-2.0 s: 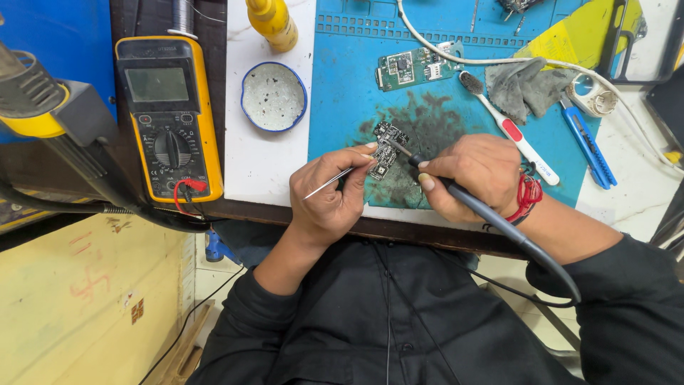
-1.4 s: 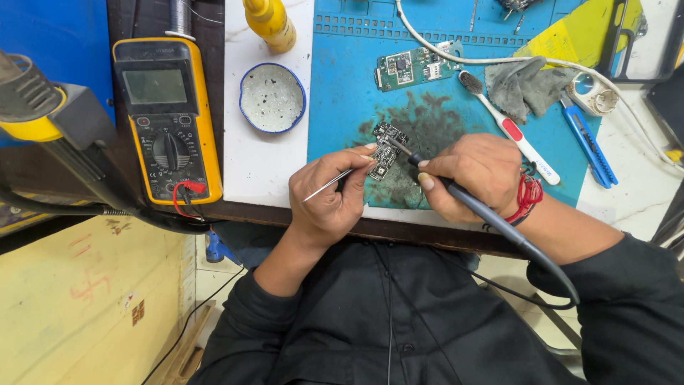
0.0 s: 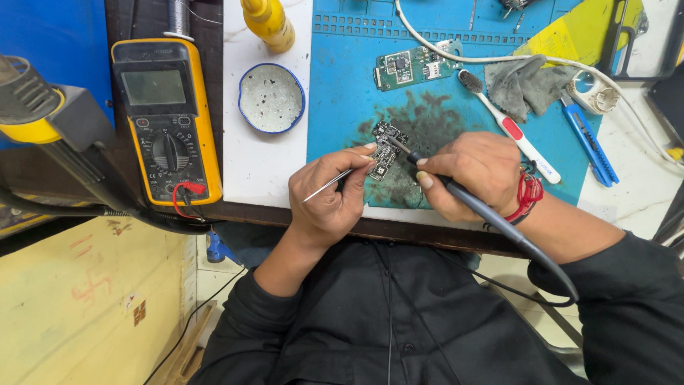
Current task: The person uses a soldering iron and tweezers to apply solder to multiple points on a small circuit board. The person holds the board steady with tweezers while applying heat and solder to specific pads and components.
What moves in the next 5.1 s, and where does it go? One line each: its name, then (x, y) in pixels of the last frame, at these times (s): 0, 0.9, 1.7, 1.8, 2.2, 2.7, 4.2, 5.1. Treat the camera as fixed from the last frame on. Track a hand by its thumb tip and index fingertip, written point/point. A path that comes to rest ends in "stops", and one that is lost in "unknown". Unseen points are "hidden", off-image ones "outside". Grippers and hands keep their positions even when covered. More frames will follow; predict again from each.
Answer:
dark gray soldering iron: (468, 199) (469, 200) (472, 201) (470, 200) (471, 202) (474, 167) (474, 198) (477, 202)
right hand: (424, 171)/(428, 165) (424, 171)/(428, 165) (427, 170)/(430, 166) (427, 171)/(430, 167) (427, 172)/(431, 167) (430, 153)/(449, 136) (433, 171)/(438, 167) (437, 174)/(442, 172)

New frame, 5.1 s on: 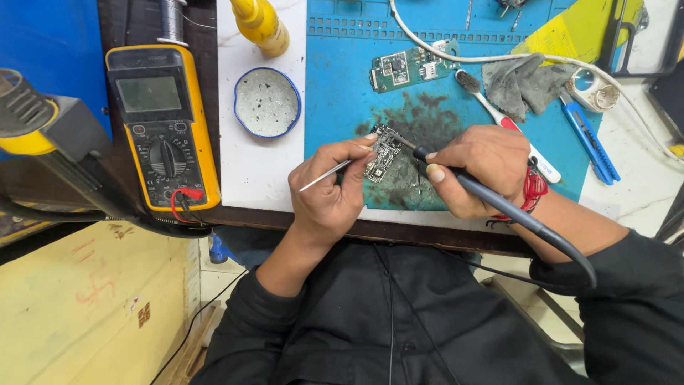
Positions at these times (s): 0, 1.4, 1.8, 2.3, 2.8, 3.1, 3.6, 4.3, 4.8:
right hand: (434, 162)/(439, 159) (428, 170)/(432, 166) stops

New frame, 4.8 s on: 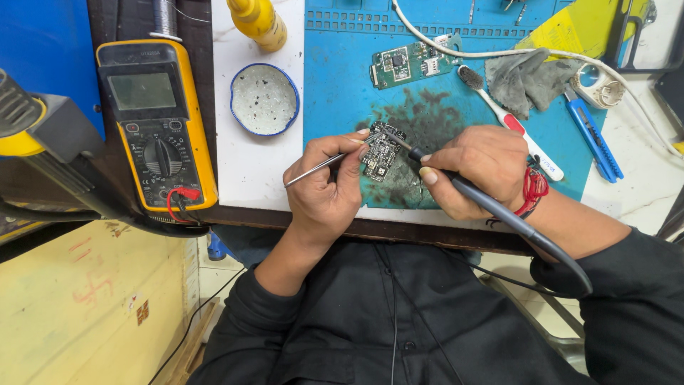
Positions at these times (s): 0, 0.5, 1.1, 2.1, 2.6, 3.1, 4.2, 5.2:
dark gray soldering iron: (469, 190) (469, 191) (461, 173) (421, 186) (483, 203) (480, 228) (471, 226) (471, 224)
metal tweezers: (329, 161) (330, 162) (320, 153) (314, 185) (333, 175) (343, 187) stops
small black circuit board: (383, 150) (383, 150) (383, 150) (408, 157) (412, 165) stops
left hand: (363, 145)/(353, 143) (362, 145)/(352, 142) (354, 141)/(343, 134) (339, 167)/(329, 154) (367, 163)/(362, 154) (375, 171)/(367, 167) (377, 171)/(370, 169) (378, 171)/(372, 169)
right hand: (427, 165)/(432, 161) (428, 165)/(432, 162) (416, 148)/(422, 127) (403, 176)/(403, 134) (446, 176)/(460, 165) (440, 194)/(451, 191) (431, 191)/(442, 191) (432, 190)/(441, 188)

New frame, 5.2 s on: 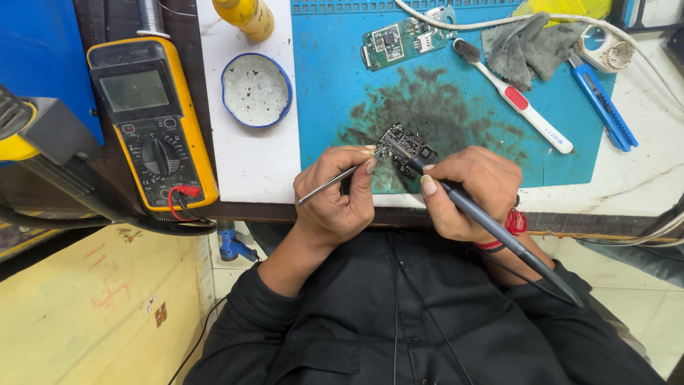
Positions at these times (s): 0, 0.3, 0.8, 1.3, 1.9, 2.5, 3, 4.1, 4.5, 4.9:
dark gray soldering iron: (468, 206) (467, 206) (468, 208) (468, 205) (480, 199) (479, 197) (481, 198) (477, 204) stops

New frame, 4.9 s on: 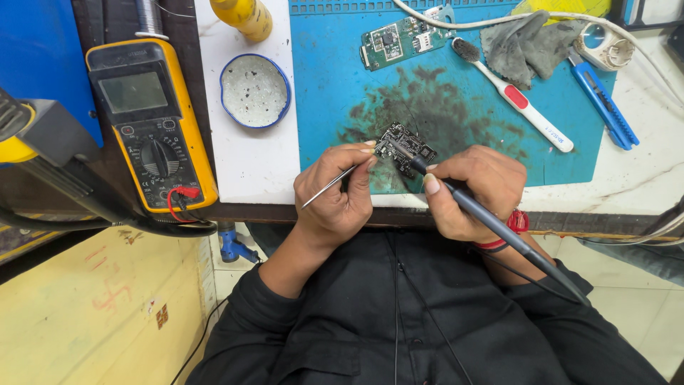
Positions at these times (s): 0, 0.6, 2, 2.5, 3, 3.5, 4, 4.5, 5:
dark gray soldering iron: (472, 207) (472, 207) (470, 209) (470, 209) (479, 193) (477, 209) stops
right hand: (430, 173)/(438, 172) (430, 174)/(438, 173) (430, 174)/(440, 176) (433, 175)/(443, 173) (431, 169)/(445, 152) (431, 179)/(441, 173) stops

